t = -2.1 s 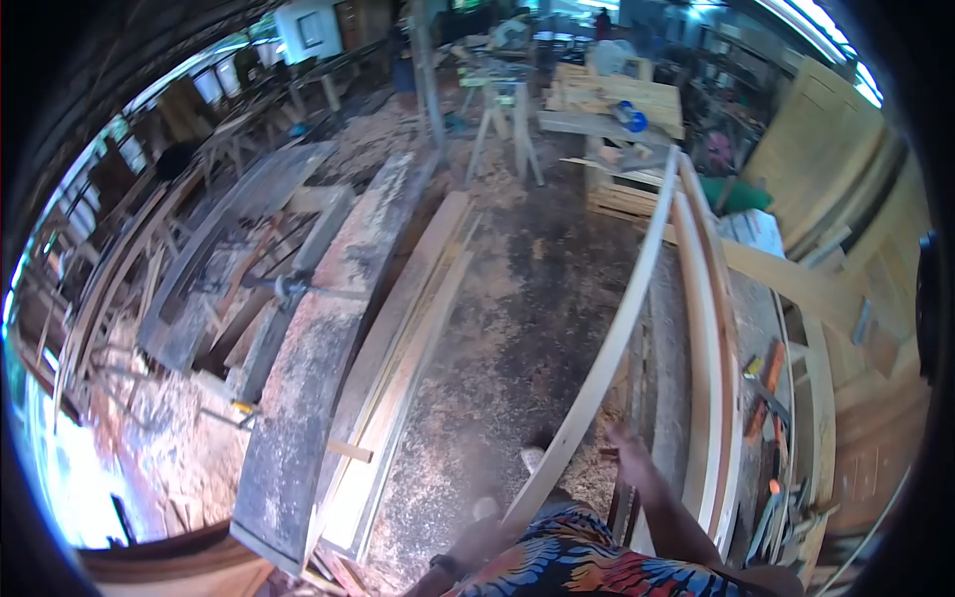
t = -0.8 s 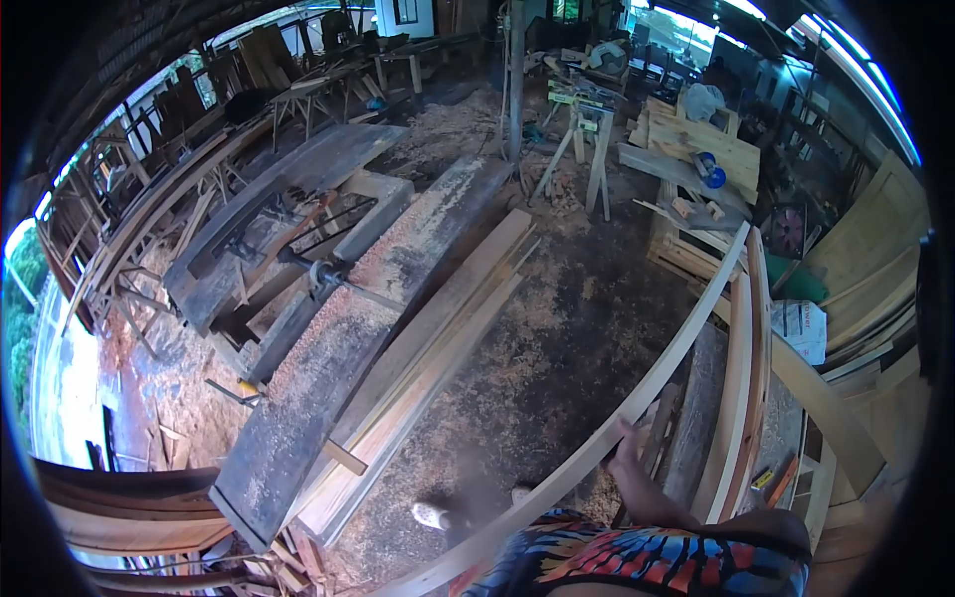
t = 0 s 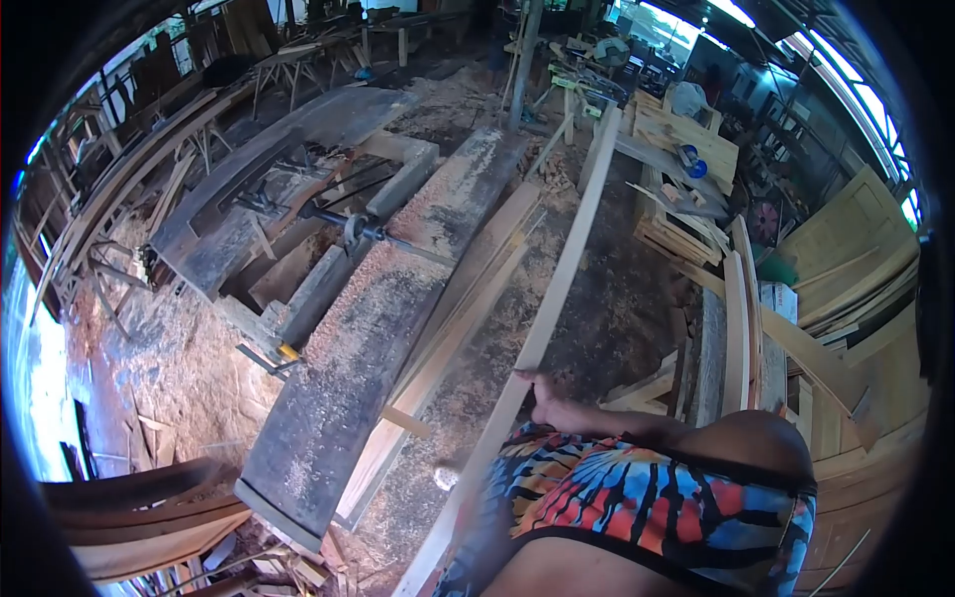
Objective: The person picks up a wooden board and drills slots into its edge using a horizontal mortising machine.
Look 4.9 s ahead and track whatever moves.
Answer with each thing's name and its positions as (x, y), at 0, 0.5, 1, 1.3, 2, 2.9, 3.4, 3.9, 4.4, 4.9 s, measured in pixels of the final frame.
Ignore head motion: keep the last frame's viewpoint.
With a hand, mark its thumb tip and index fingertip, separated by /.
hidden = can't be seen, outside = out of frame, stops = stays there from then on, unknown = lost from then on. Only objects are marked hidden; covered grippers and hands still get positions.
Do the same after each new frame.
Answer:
long pale wooden board: (534, 351) (482, 310) (487, 264) (481, 257) (461, 250) (479, 205) (477, 218) (449, 224) stops
left hand: (454, 510)/(462, 507) (399, 500)/(412, 499) (389, 527)/(406, 526) (390, 518)/(409, 518) (385, 448)/(397, 461) (399, 360)/(387, 372) (399, 379)/(390, 390) (399, 306)/(388, 317) (405, 290)/(398, 301) (406, 280)/(400, 285)
right hand: (515, 369)/(514, 372) (462, 332)/(463, 345) (470, 252)/(479, 267) (479, 224)/(488, 232) (495, 230)/(460, 219) (489, 191)/(471, 184) (493, 200)/(478, 191) (486, 186)/(456, 183) (483, 176)/(462, 177) (485, 169)/(464, 171)

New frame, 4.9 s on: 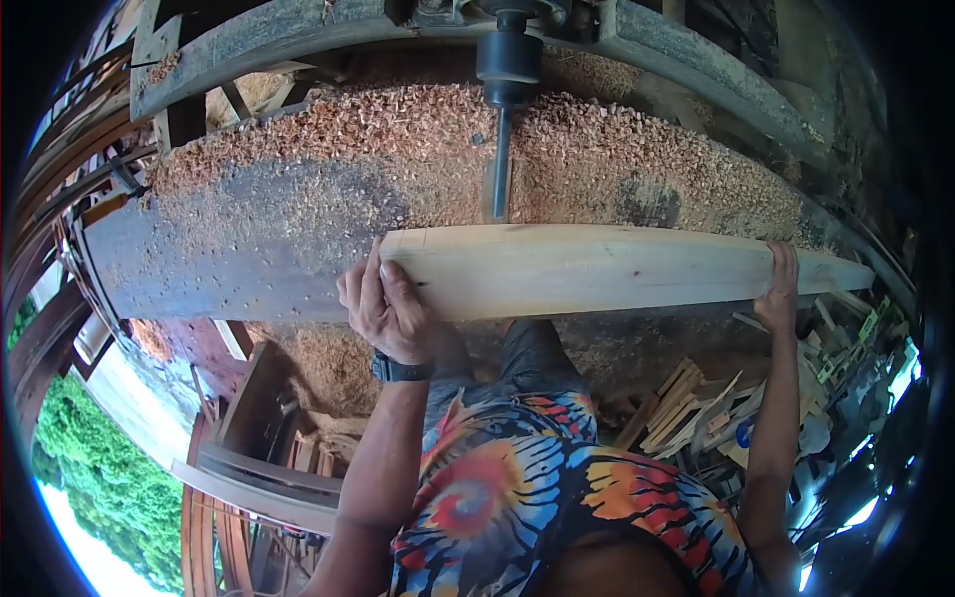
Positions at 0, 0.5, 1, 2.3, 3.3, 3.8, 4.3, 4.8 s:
long pale wooden board: (619, 269) (625, 263) (622, 259) (620, 257) (626, 258) (634, 251) (635, 247) (636, 241)
left hand: (390, 260)/(381, 237) (389, 247)/(378, 224) (386, 243)/(377, 221) (388, 241)/(377, 217) (384, 223)/(375, 200) (383, 211)/(376, 193) (379, 212)/(376, 196) (376, 195)/(372, 186)

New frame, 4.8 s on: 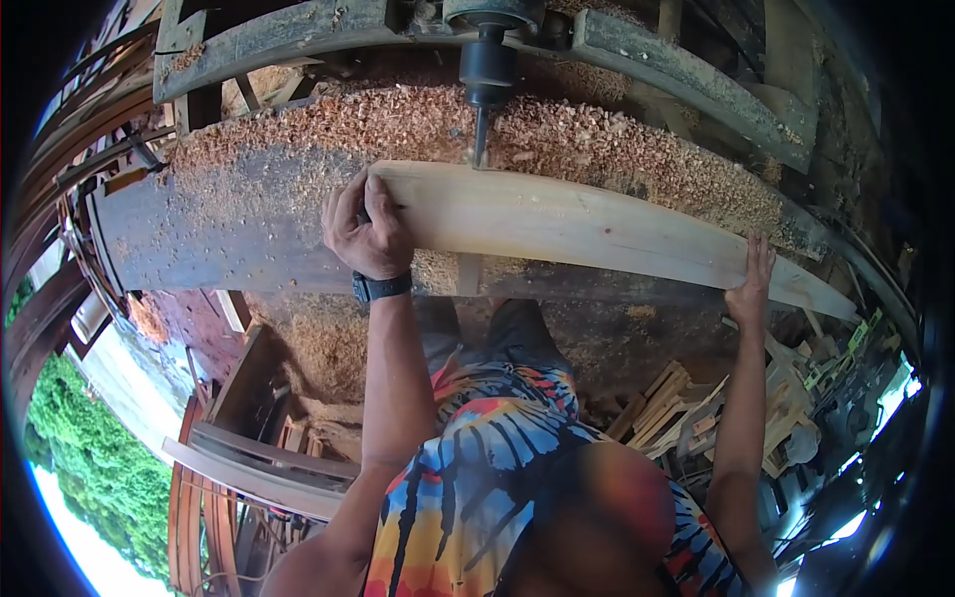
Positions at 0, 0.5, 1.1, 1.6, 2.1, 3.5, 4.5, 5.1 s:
long pale wooden board: (604, 228) (608, 218) (617, 216) (611, 218) (609, 210) (596, 246) (605, 236) (608, 223)
left hand: (371, 178)/(369, 171) (368, 165)/(368, 152) (367, 155)/(377, 134) (364, 166)/(370, 143) (362, 150)/(362, 128) (380, 212)/(383, 191) (380, 195)/(387, 176) (383, 177)/(383, 154)
right hand: (738, 281)/(749, 229) (739, 274)/(752, 225) (743, 274)/(753, 223) (743, 280)/(757, 229) (747, 276)/(758, 226) (727, 251)/(738, 237) (729, 246)/(740, 235) (732, 239)/(743, 227)

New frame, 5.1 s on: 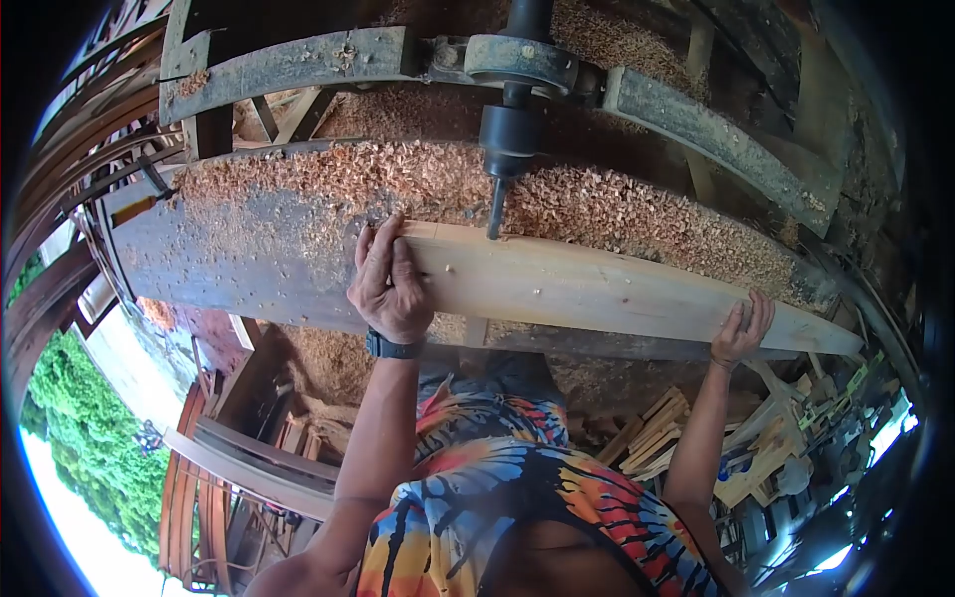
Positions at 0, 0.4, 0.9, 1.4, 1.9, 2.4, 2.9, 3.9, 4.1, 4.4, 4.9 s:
long pale wooden board: (616, 294) (617, 285) (620, 280) (617, 295) (613, 317) (616, 313) (621, 312) (627, 290) (629, 284) stops
left hand: (395, 238)/(396, 214) (394, 227)/(399, 207) (394, 211)/(398, 189) (390, 237)/(395, 218) (400, 282)/(406, 260) (403, 275)/(409, 253) (404, 268)/(409, 248) (406, 237)/(407, 214) (404, 230)/(406, 207) (406, 219)/(408, 196) (405, 211)/(407, 188)
right hand: (739, 303)/(752, 290) (741, 299)/(754, 287) (744, 294)/(757, 283) (739, 300)/(753, 291) (736, 312)/(750, 301) (738, 309)/(751, 299) (738, 310)/(751, 298) (746, 299)/(757, 288) (748, 297)/(758, 285) (750, 292)/(759, 281) (751, 287)/(760, 280)

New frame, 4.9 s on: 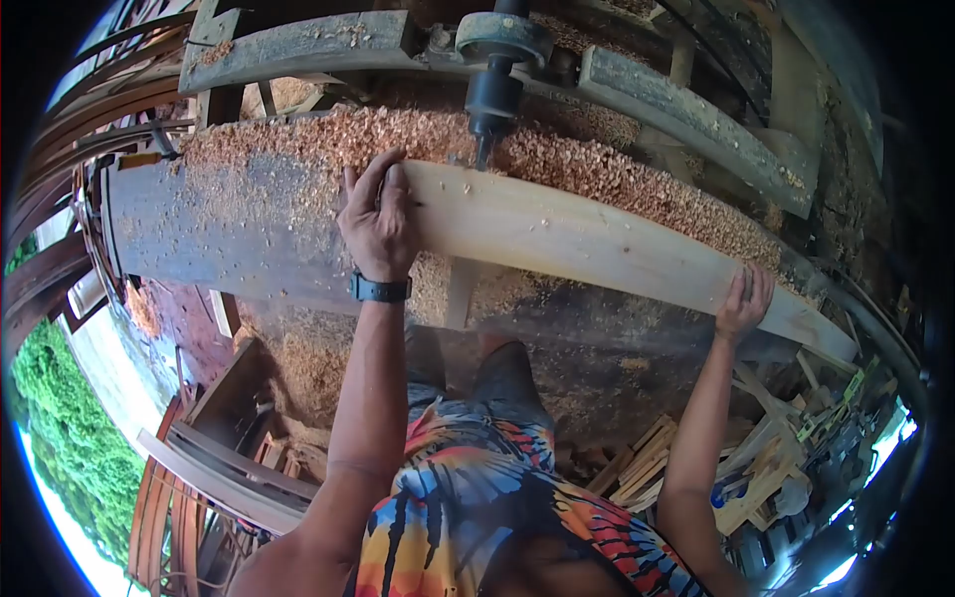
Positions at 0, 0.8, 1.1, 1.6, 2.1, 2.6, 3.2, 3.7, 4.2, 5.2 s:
long pale wooden board: (618, 248) (607, 297) (607, 292) (611, 290) (614, 284) (616, 272) (621, 260) (624, 250) (620, 249) (616, 290)
left hand: (393, 166)/(397, 149) (393, 251)/(398, 232) (394, 244)/(398, 224) (396, 235)/(399, 217) (399, 227)/(402, 209) (399, 210)/(402, 193) (403, 196)/(404, 175) (404, 175)/(405, 157) (406, 169)/(407, 145) (403, 242)/(409, 222)
right hand: (740, 270)/(748, 264) (732, 297)/(741, 287) (734, 296)/(743, 285) (736, 294)/(745, 284) (737, 294)/(747, 283) (739, 287)/(748, 276) (741, 283)/(749, 272) (744, 278)/(752, 268) (745, 273)/(754, 265) (737, 296)/(746, 287)

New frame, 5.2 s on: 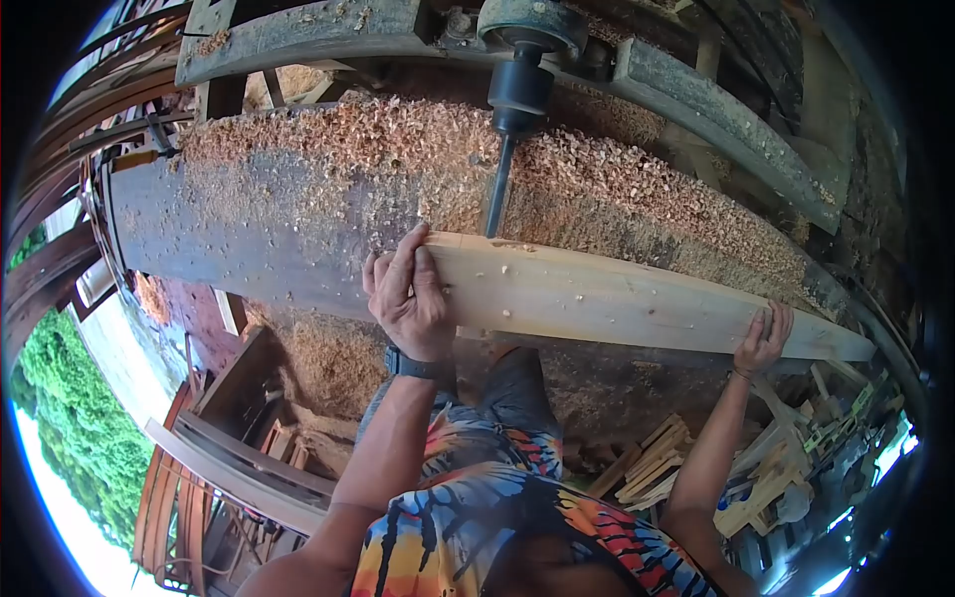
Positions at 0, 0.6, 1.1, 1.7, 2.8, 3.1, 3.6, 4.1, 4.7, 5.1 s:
long pale wooden board: (642, 304) (644, 302) (646, 294) (650, 276) (651, 263) (648, 307) (645, 313) (650, 305) (650, 300) (652, 295)
left hand: (416, 250)/(423, 227) (420, 241)/(423, 217) (420, 227)/(421, 203) (423, 199)/(411, 169) (428, 173)/(432, 153) (419, 242)/(421, 225) (422, 258)/(425, 239) (428, 243)/(431, 224) (431, 237)/(434, 216) (435, 224)/(433, 202)
right hand: (760, 312)/(770, 302) (761, 309)/(771, 300) (764, 305)/(774, 295) (768, 299)/(776, 289) (774, 289)/(781, 282) (761, 309)/(772, 298) (763, 313)/(772, 303) (765, 311)/(773, 301) stops

